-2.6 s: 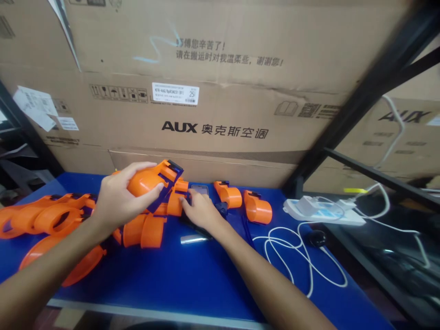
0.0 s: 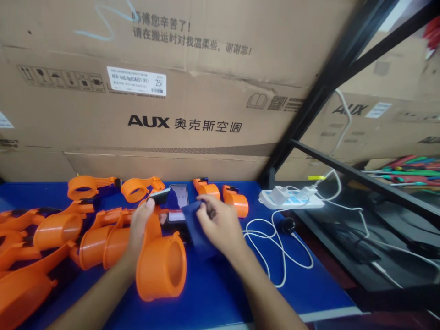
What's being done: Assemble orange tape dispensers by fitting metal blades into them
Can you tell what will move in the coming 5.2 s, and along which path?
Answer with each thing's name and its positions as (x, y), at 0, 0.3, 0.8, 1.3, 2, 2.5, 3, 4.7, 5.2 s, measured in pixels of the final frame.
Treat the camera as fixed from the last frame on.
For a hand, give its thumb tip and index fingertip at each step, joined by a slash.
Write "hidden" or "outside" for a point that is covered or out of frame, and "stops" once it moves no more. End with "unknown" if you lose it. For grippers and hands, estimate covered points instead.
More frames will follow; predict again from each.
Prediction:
orange tape dispenser: (160, 258) (165, 263) (171, 262) (173, 261) (172, 259) (171, 260) (173, 251) (161, 267) (163, 263)
dark blue plastic flap: (200, 229) (219, 235) stops
small dark blue side clip: (172, 198) hidden hidden hidden (189, 211) (189, 212) (189, 215) (197, 210) (198, 208)
black plastic blade cover: (159, 195) (169, 202) (173, 204) (174, 206) (175, 207) (176, 208) (174, 199) (175, 208) (171, 206)
left hand: (155, 195)/(165, 207) (166, 202)/(169, 208) (171, 204)/(167, 219) (172, 206)/(169, 216) (177, 208)/(176, 213) (176, 207)/(174, 215) (170, 197)/(170, 214) (178, 209)/(176, 216) unknown
right hand: (203, 205)/(197, 202) (220, 206)/(221, 208) (217, 201)/(224, 204) (210, 200)/(212, 196) (189, 218)/(186, 198) (189, 218)/(183, 198) (187, 214)/(181, 199) (198, 209)/(197, 219) (198, 209)/(196, 206)

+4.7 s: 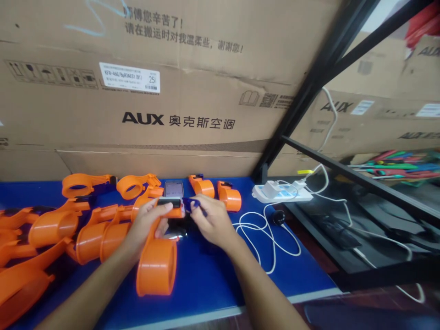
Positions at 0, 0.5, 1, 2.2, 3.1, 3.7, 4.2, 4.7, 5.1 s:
orange tape dispenser: (157, 258) (159, 254) (161, 250) (148, 246) (158, 248) (153, 249) (136, 242) (153, 233) (178, 207)
black plastic blade cover: (169, 203) (166, 200) (163, 197) (178, 222) (175, 223) (175, 223) hidden hidden hidden
thin metal blade: hidden hidden hidden (155, 188) (164, 195) (187, 199) (179, 214) (171, 229) (164, 241)
right hand: (192, 203)/(192, 212) (193, 203)/(191, 201) (197, 205)/(194, 204) (177, 223)/(180, 220) (185, 205)/(179, 196) (195, 197)/(194, 199) (167, 237)/(168, 240) (173, 221)/(167, 208) (184, 201)/(181, 189)

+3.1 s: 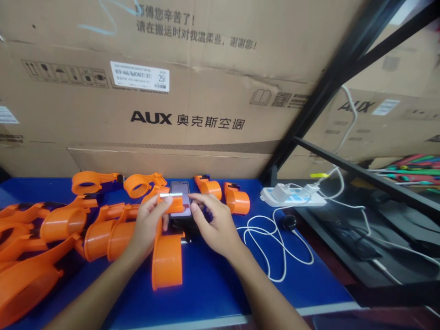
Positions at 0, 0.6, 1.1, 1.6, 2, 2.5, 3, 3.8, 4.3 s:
orange tape dispenser: (167, 251) (162, 252) (145, 244) (163, 235) (187, 209) (176, 217) (165, 212) (145, 197) (143, 207)
orange tape dispenser: (89, 182) (89, 182) (89, 182) (89, 182) (89, 182) (88, 181) (81, 175) (86, 175) (101, 187)
dark blue plastic flap: hidden hidden hidden hidden hidden hidden hidden (105, 193) (119, 204)
small dark blue side clip: hidden hidden hidden hidden hidden hidden hidden (132, 163) (148, 174)
black plastic blade cover: hidden hidden hidden hidden hidden hidden hidden (125, 157) (144, 168)
thin metal blade: (171, 195) (195, 200) (186, 215) (177, 230) (170, 242) stops
left hand: (172, 197)/(173, 208) (173, 196)/(169, 209) (140, 184)/(148, 208) (150, 184)/(160, 204) (164, 194)/(170, 183) (108, 174)/(99, 154) (87, 171)/(84, 162) (93, 169)/(88, 157) (112, 179)/(107, 166)
right hand: (193, 206)/(187, 197) (204, 199)/(202, 201) (174, 238)/(175, 242) (181, 223)/(174, 209) (193, 203)/(189, 190) (182, 206)/(179, 198) (173, 199)/(172, 199) (155, 188)/(154, 193) (151, 193)/(152, 201)

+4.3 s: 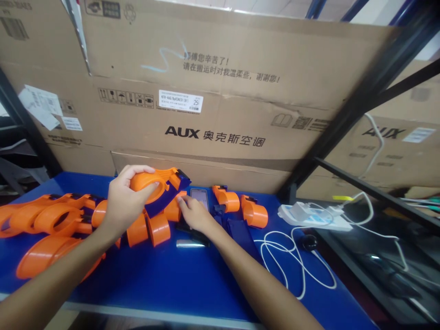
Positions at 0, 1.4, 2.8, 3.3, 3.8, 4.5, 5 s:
orange tape dispenser: (150, 186) (203, 235) (191, 243) (194, 245) (201, 245) stops
dark blue plastic flap: (162, 202) (218, 211) (252, 230) stops
small dark blue side clip: (183, 180) (215, 197) (202, 201) (207, 205) (212, 209) (215, 214) (215, 216)
black plastic blade cover: (180, 174) (204, 195) (193, 198) (197, 201) (201, 204) (203, 207) (197, 201)
left hand: (155, 181)/(152, 170) (203, 200)/(202, 200) (189, 200)/(189, 206) (194, 203)/(191, 205) (203, 207)/(203, 208) (204, 208)/(199, 217) (199, 203)/(195, 221)
right hand: (178, 196)/(178, 204) (209, 210)/(210, 216) (242, 205)/(240, 207) (236, 210)/(231, 205) (209, 216)/(210, 198) (214, 218)/(209, 201) (212, 216)/(208, 197)

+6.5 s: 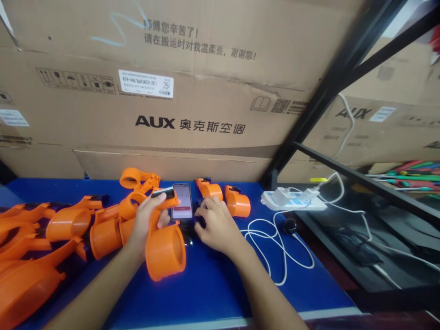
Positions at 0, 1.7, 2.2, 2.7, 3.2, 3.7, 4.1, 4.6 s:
orange tape dispenser: (164, 246) (154, 246) (173, 261) (148, 238) (147, 238) (165, 233) (187, 218) (176, 220)
orange tape dispenser: (69, 223) (69, 223) (69, 223) (69, 223) (69, 223) (69, 223) (69, 223) (77, 213)
black plastic blade cover: (163, 193) (181, 226) (181, 229) (180, 232) hidden hidden hidden hidden
thin metal blade: hidden (164, 189) (186, 206) (191, 224) hidden hidden hidden (150, 253)
left hand: (168, 193)/(168, 204) (157, 186)/(169, 193) (185, 205)/(184, 214) (147, 182)/(157, 201) (145, 181)/(152, 202) (150, 183)/(162, 203) (169, 205)/(169, 185) (92, 205)/(88, 192)
right hand: (198, 219)/(198, 219) (179, 230)/(177, 226) (189, 207)/(186, 203) (194, 221)/(194, 225) (163, 247)/(169, 252) (167, 255)/(170, 204) (186, 224)/(187, 196) (178, 212)/(174, 205)

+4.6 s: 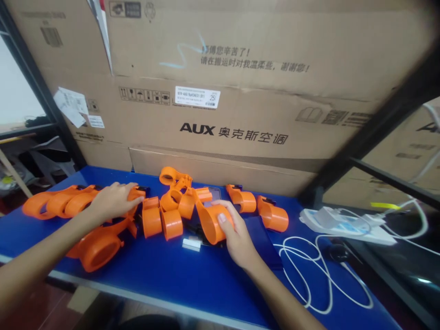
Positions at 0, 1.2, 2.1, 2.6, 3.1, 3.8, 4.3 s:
orange tape dispenser: (215, 219) hidden (160, 182) stops
orange tape dispenser: (131, 199) (157, 182) (215, 229) (215, 232) (217, 241) (221, 256) (218, 252)
dark blue plastic flap: hidden (174, 184) (214, 209) (215, 212) (247, 231) (253, 243) (255, 245)
left hand: (141, 194)/(137, 184) (169, 177)/(167, 170) (211, 194)/(210, 193) (213, 195)/(212, 191) unknown
right hand: (219, 211)/(212, 206) (183, 169)/(182, 158) (220, 203)/(218, 199) (223, 204)/(215, 201) (245, 204)/(240, 200) (257, 216)/(252, 212) (240, 213)/(234, 200)

